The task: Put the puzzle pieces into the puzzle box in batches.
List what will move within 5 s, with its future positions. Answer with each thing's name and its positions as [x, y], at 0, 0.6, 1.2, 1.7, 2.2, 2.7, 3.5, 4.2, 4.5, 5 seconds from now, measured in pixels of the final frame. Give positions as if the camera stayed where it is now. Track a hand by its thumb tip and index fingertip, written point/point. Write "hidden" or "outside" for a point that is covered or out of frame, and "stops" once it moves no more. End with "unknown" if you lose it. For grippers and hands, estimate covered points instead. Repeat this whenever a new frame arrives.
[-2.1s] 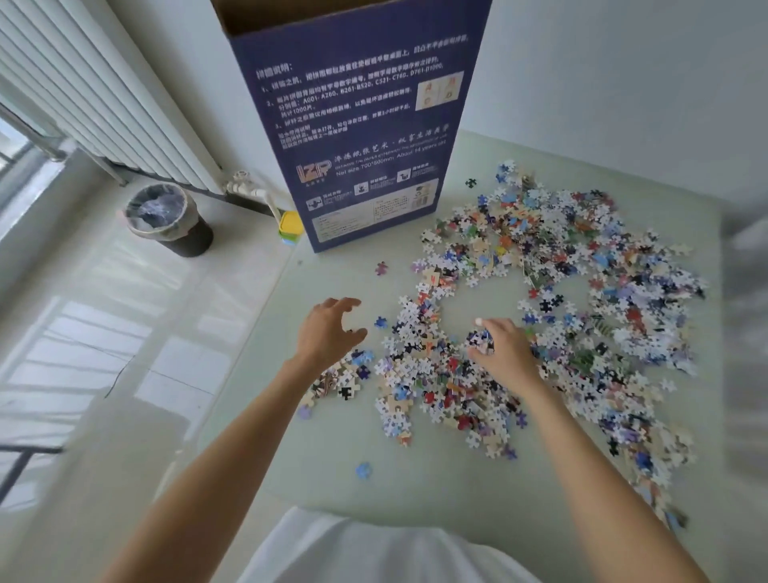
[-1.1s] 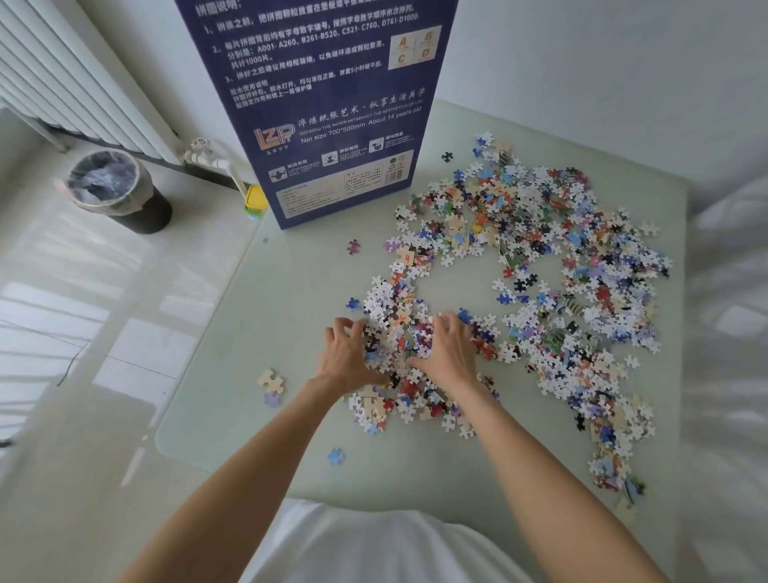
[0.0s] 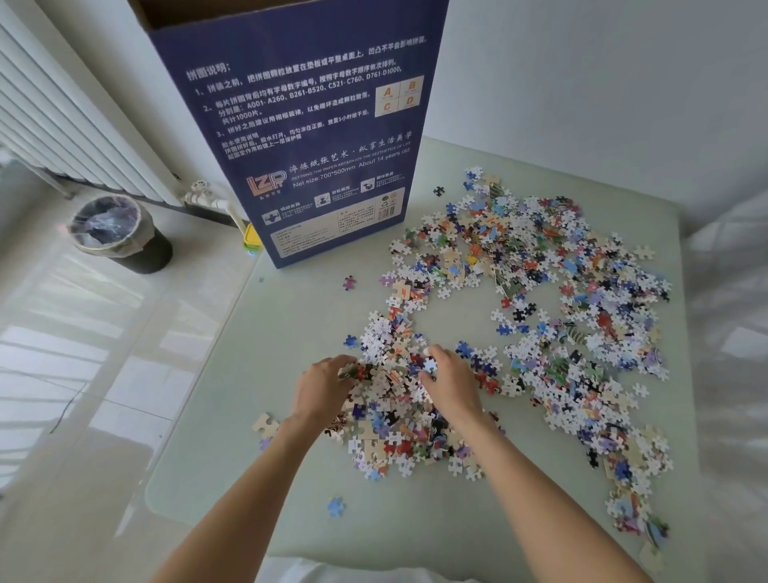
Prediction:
handful of puzzle pieces: [356, 370] [346, 369] [343, 370] [337, 279] outside outside hidden hidden hidden hidden
handful of puzzle pieces: [426, 364] [399, 351] [417, 363] [447, 290] outside outside hidden hidden hidden hidden
handful of puzzle pieces: hidden hidden hidden [334, 423] [334, 423] [334, 423] [334, 423] [334, 423] [359, 425] [355, 424]
handful of puzzle pieces: hidden hidden hidden hidden hidden hidden [447, 418] [451, 427] [420, 427] [421, 418]
left hand: [349, 375]/[355, 353] [345, 375]/[348, 354] [347, 373]/[348, 359] [336, 278]/[344, 250] outside outside [285, 123]/[295, 117] [335, 444]/[300, 396] [378, 443]/[353, 387] [371, 439]/[355, 403]
right hand: [421, 368]/[427, 350] [384, 375]/[399, 331] [414, 367]/[410, 346] [430, 292]/[428, 263] outside outside [390, 143]/[380, 126] [441, 432]/[472, 401] [401, 445]/[428, 394] [405, 424]/[427, 397]

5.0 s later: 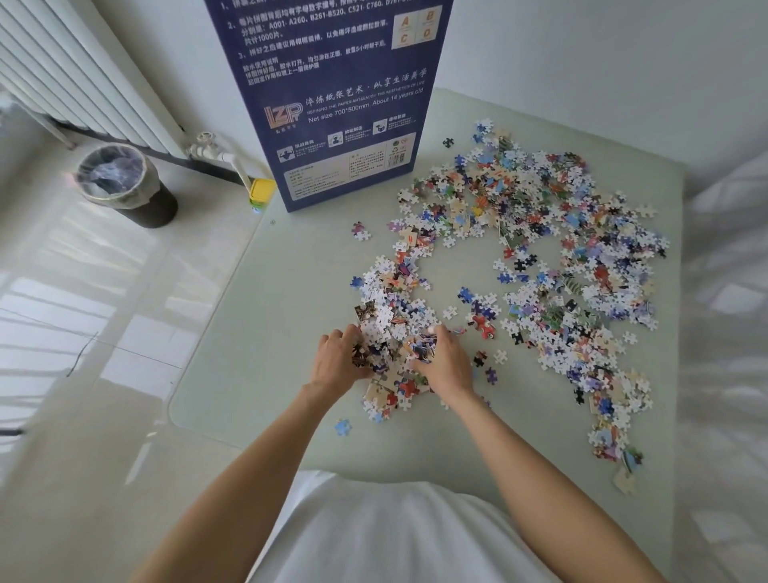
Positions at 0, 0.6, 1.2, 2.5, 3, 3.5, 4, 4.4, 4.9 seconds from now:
handful of puzzle pieces: [362, 353] [352, 356] [337, 306] hidden hidden hidden hidden hidden hidden
handful of puzzle pieces: [424, 347] [430, 343] [440, 298] outside hidden hidden hidden hidden hidden
handful of puzzle pieces: hidden hidden hidden hidden hidden [376, 319] [390, 336] [386, 333] [380, 342]
handful of puzzle pieces: hidden hidden hidden hidden hidden [423, 324] [425, 334] [408, 325] [417, 340]
left hand: [376, 370]/[361, 339] [361, 374]/[359, 339] [354, 311]/[356, 297] outside outside [382, 288]/[369, 240] [396, 367]/[391, 302] [401, 358]/[389, 305] [385, 351]/[380, 324]
right hand: [408, 358]/[429, 335] [415, 346]/[427, 333] [421, 311]/[426, 294] outside outside [461, 315]/[476, 286] [411, 348]/[426, 307] [394, 361]/[405, 302] [410, 347]/[422, 330]

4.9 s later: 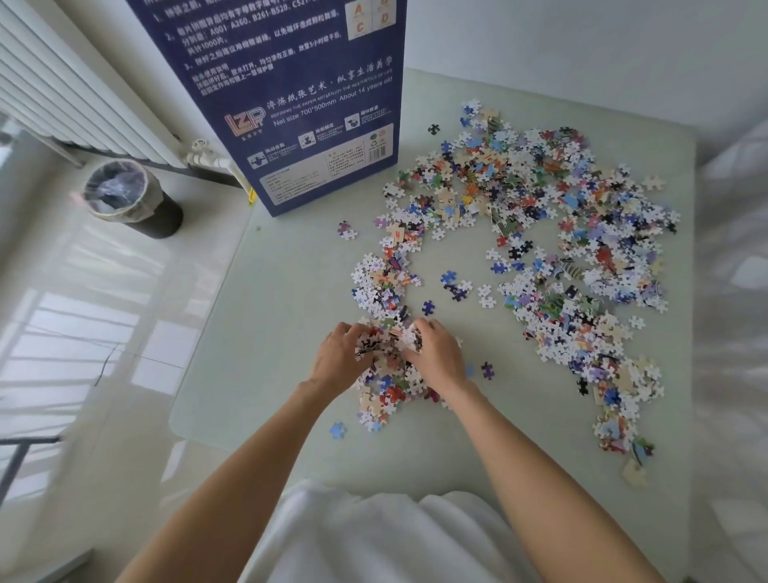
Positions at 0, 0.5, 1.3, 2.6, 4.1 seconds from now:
handful of puzzle pieces: [368, 344] [366, 348] [342, 322] hidden hidden
handful of puzzle pieces: [409, 339] [405, 341] [419, 317] outside hidden
left hand: [375, 352]/[370, 325] [380, 361]/[371, 332] [360, 329]/[349, 324] outside [372, 391]/[385, 318]
right hand: [401, 347]/[413, 328] [393, 354]/[409, 328] [402, 325]/[416, 318] outside [379, 395]/[390, 324]

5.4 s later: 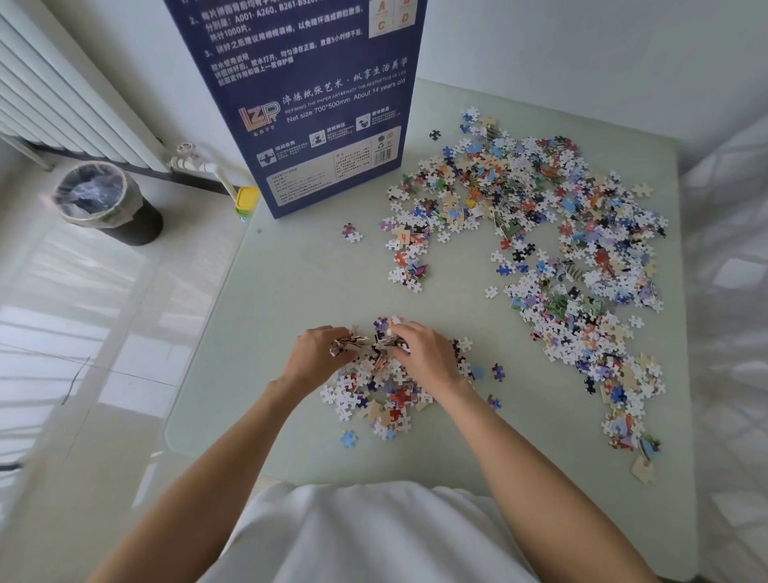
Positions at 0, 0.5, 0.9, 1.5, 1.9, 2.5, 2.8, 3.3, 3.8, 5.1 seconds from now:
handful of puzzle pieces: [349, 344] [352, 268] outside outside outside hidden hidden hidden hidden hidden
handful of puzzle pieces: [390, 340] [438, 294] [438, 28] outside outside hidden hidden hidden hidden hidden
handful of puzzle pieces: hidden hidden hidden hidden hidden hidden hidden hidden [439, 366] [387, 351]
left hand: [357, 351]/[352, 337] [362, 277]/[361, 262] outside outside outside [340, 154]/[345, 145] [365, 250]/[350, 213] [385, 340]/[374, 293] [362, 413]/[347, 334] [378, 391]/[362, 338]
right hand: [388, 348]/[387, 331] [422, 295]/[420, 280] [416, 16]/outside outside outside [421, 194]/[417, 185] [444, 265]/[446, 242] [392, 313]/[391, 294] [461, 397]/[489, 365] [389, 373]/[388, 334]

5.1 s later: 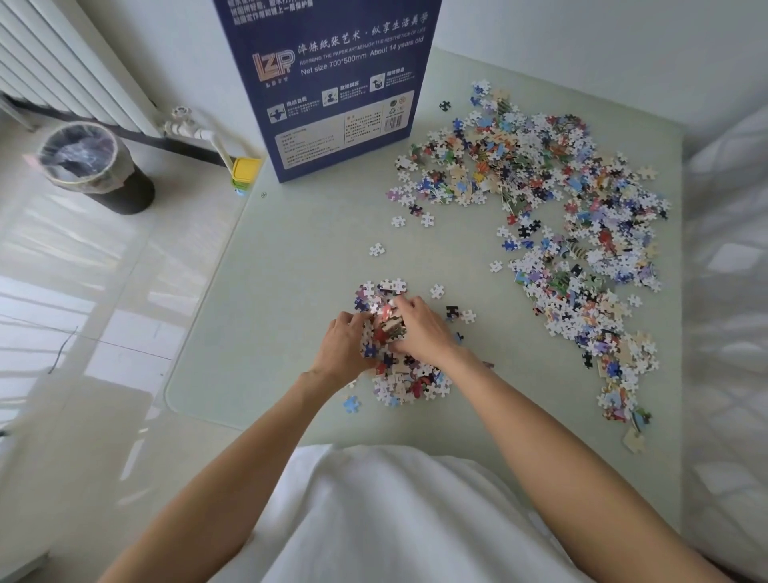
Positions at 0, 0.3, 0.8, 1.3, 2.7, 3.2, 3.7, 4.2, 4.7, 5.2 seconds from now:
handful of puzzle pieces: [370, 340] [376, 346] [361, 336] [343, 258] hidden hidden hidden hidden hidden hidden
handful of puzzle pieces: [391, 321] [393, 321] [420, 324] [447, 280] hidden hidden hidden hidden hidden hidden
handful of puzzle pieces: hidden hidden hidden hidden hidden hidden [383, 307] [389, 333] [394, 329] [388, 331]
handful of puzzle pieces: hidden hidden hidden hidden hidden hidden [422, 347] [421, 351] [408, 336] [407, 336]
left hand: [382, 359]/[367, 307] [391, 371]/[370, 312] [371, 341]/[369, 323] [359, 263]/[360, 252] outside outside [385, 263]/[380, 224] [394, 377]/[390, 300] [400, 375]/[391, 299] [394, 351]/[386, 312]
right hand: [393, 342]/[394, 303] [388, 339]/[391, 311] [417, 334]/[411, 319] [429, 291]/[429, 268] outside outside [469, 299]/[475, 276] [407, 380]/[427, 310] [399, 354]/[410, 290] [402, 350]/[400, 309]

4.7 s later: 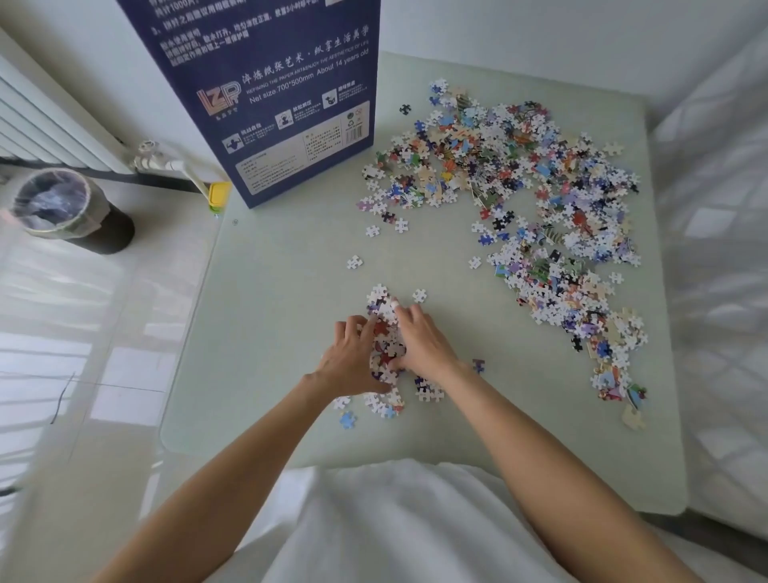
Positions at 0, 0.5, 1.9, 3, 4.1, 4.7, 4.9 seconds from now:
handful of puzzle pieces: [379, 340] [374, 343] outside hidden hidden hidden hidden
handful of puzzle pieces: [396, 344] [395, 344] outside outside hidden hidden hidden
small pile of puzzle pieces: [398, 396] [398, 396] [398, 396] [398, 396] [398, 396] [397, 366] [390, 365]
left hand: [392, 385]/[374, 309] [384, 361]/[371, 323] outside outside outside [370, 423]/[362, 337] [369, 425]/[358, 353]
right hand: [390, 363]/[392, 298] [392, 359]/[384, 319] outside outside [380, 104]/[366, 95] [421, 394]/[465, 336] [383, 412]/[418, 349]

